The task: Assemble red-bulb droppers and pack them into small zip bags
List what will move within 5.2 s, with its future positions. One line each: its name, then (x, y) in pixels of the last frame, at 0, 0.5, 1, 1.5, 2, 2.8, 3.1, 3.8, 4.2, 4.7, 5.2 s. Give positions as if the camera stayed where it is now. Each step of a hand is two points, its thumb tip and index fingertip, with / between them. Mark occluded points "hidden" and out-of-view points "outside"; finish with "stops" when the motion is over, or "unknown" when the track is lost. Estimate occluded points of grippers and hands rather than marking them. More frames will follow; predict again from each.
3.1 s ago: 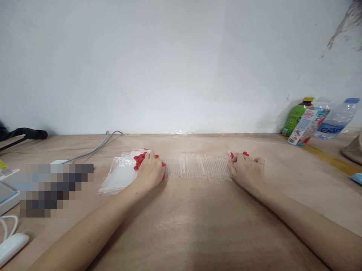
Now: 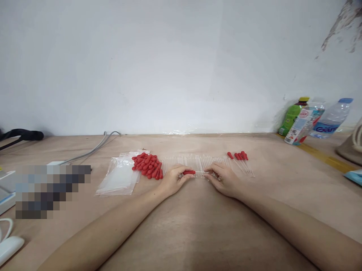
red rubber bulb: (189, 172) (190, 174) (191, 176) (192, 178) (233, 148) (233, 154) stops
clear glass dropper tube: (201, 172) (200, 174) (200, 176) (200, 178) (240, 154) hidden hidden hidden hidden hidden hidden
red rubber bulb: hidden hidden hidden hidden hidden hidden hidden (150, 155) (179, 157) (187, 169) (189, 172)
clear glass dropper tube: hidden hidden hidden hidden hidden hidden hidden (226, 166) (217, 164) (201, 170) (200, 173)
left hand: (193, 176)/(194, 171) (194, 176)/(195, 175) (196, 179)/(197, 178) (196, 179)/(199, 178) (183, 170)/(188, 167) (187, 173)/(186, 175) (181, 166)/(184, 161) (154, 153)/(143, 159) (177, 158)/(176, 157) (190, 172)/(192, 169) (192, 175)/(194, 172)
right hand: (207, 175)/(206, 175) (206, 174)/(204, 177) (202, 175)/(204, 181) (202, 177)/(204, 183) (236, 153)/(240, 160) (229, 161)/(237, 168) (231, 163)/(234, 168) (223, 159)/(226, 162) (217, 164)/(217, 165) (208, 173)/(205, 173) (205, 175)/(204, 177)

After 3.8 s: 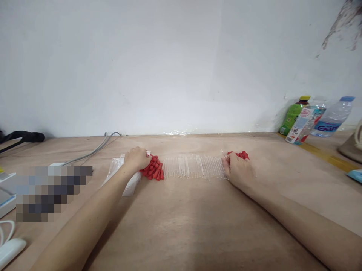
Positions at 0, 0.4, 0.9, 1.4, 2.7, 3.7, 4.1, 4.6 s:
red rubber bulb: (150, 156) (180, 158) (188, 170) (191, 172) (190, 175) stops
clear glass dropper tube: (227, 166) (218, 164) (202, 170) (201, 173) (200, 176) stops
left hand: (155, 154)/(144, 160) (178, 158)/(176, 158) (191, 172)/(193, 170) (193, 175)/(195, 172) (195, 178)/(196, 178) stops
right hand: (224, 159)/(227, 162) (218, 164)/(218, 165) (209, 173)/(207, 173) (206, 175)/(205, 177) (205, 175)/(202, 178) (207, 176)/(206, 179) (204, 175)/(204, 180) (203, 176)/(206, 182)

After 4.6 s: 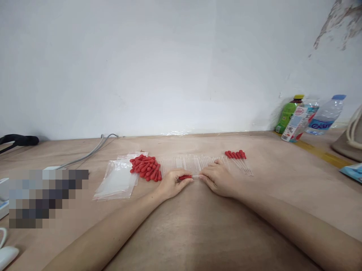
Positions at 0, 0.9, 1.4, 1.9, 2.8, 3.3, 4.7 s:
red rubber bulb: (186, 178) (236, 151) stops
clear glass dropper tube: (197, 177) (243, 159) hidden hidden hidden hidden hidden
red rubber bulb: hidden hidden hidden (150, 158) (182, 164) (185, 169) (188, 176)
clear glass dropper tube: hidden hidden hidden (224, 164) (208, 167) (199, 169) (198, 175)
left hand: (193, 179)/(195, 178) (189, 178)/(186, 180) (187, 174)/(184, 177) (151, 155)/(153, 157) (184, 167)/(180, 168) (187, 171)/(188, 166) (191, 178)/(192, 177)
right hand: (201, 177)/(204, 183) (237, 158)/(244, 164) (228, 161)/(229, 164) (222, 157)/(225, 159) (209, 170)/(207, 169) (205, 173)/(201, 171) (203, 175)/(200, 177)

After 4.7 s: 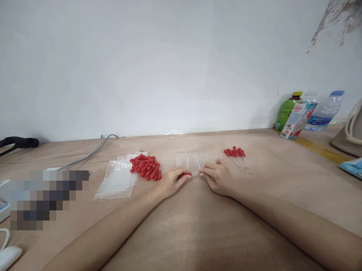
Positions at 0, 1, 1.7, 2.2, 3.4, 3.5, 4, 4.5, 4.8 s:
red rubber bulb: (187, 175) (188, 176) (230, 148) (231, 149) hidden hidden hidden hidden hidden
clear glass dropper tube: (197, 174) (196, 176) (237, 152) (238, 157) hidden hidden hidden hidden hidden
red rubber bulb: hidden hidden hidden hidden (150, 159) (150, 158) (181, 161) (186, 170) (186, 170)
clear glass dropper tube: hidden hidden hidden hidden (217, 161) (216, 159) (207, 164) (199, 171) (197, 172)
left hand: (190, 176)/(191, 176) (191, 179)/(192, 177) (187, 177)/(190, 170) (187, 178)/(190, 174) (154, 160)/(154, 161) (152, 158)/(153, 159) (177, 163)/(179, 162) (188, 172)/(187, 166) (189, 172)/(190, 171)
right hand: (202, 173)/(199, 175) (198, 176)/(200, 182) (237, 152)/(241, 157) (232, 155)/(240, 161) (216, 160)/(216, 160) (216, 160)/(215, 157) (210, 166)/(208, 167) (204, 173)/(202, 173) (202, 175)/(200, 175)

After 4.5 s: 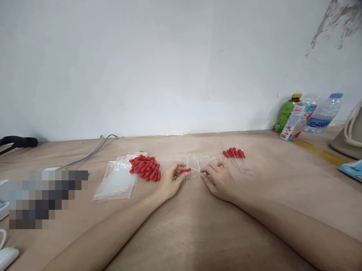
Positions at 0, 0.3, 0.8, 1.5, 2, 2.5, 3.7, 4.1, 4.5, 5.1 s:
red rubber bulb: (186, 171) (186, 171) (187, 175) (187, 178) (187, 179) (236, 146) hidden hidden hidden hidden
clear glass dropper tube: (199, 172) (197, 173) (197, 176) (197, 178) (197, 178) (243, 153) hidden hidden hidden hidden
clear glass dropper tube: hidden hidden hidden hidden hidden hidden hidden (223, 165) (205, 167) (205, 169)
left hand: (188, 173)/(186, 167) (189, 173)/(189, 172) (190, 177)/(192, 177) (192, 180)/(193, 179) (192, 183)/(191, 171) (187, 180)/(188, 169) (187, 180)/(188, 170) (187, 180)/(188, 170) (163, 161)/(161, 160) (152, 179)/(153, 174)
right hand: (204, 174)/(202, 174) (202, 176)/(200, 176) (204, 175)/(200, 178) (200, 177)/(199, 181) (200, 178)/(200, 182) (239, 151)/(242, 157) unknown

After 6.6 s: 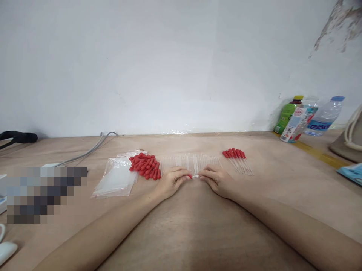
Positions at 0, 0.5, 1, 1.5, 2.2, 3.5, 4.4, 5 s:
red rubber bulb: (189, 176) (189, 176) (187, 179) (187, 180) (216, 147) hidden hidden hidden
clear glass dropper tube: (197, 177) (197, 176) (197, 178) (197, 179) (222, 154) hidden hidden hidden
red rubber bulb: hidden hidden hidden hidden hidden hidden (173, 158) (188, 168)
clear glass dropper tube: hidden hidden hidden hidden hidden (219, 165) (206, 165) (201, 170)
left hand: (188, 176)/(193, 176) (189, 177)/(192, 178) (191, 180)/(191, 180) (191, 182)/(192, 183) (186, 178)/(189, 165) (166, 162)/(164, 162) (171, 161)/(174, 158) (190, 171)/(187, 169)
right hand: (203, 177)/(198, 177) (203, 178)/(200, 182) (201, 178)/(201, 181) (198, 180)/(200, 184) (221, 154)/(222, 160) (218, 160)/(219, 161) (209, 169)/(206, 169) (204, 173)/(202, 171)

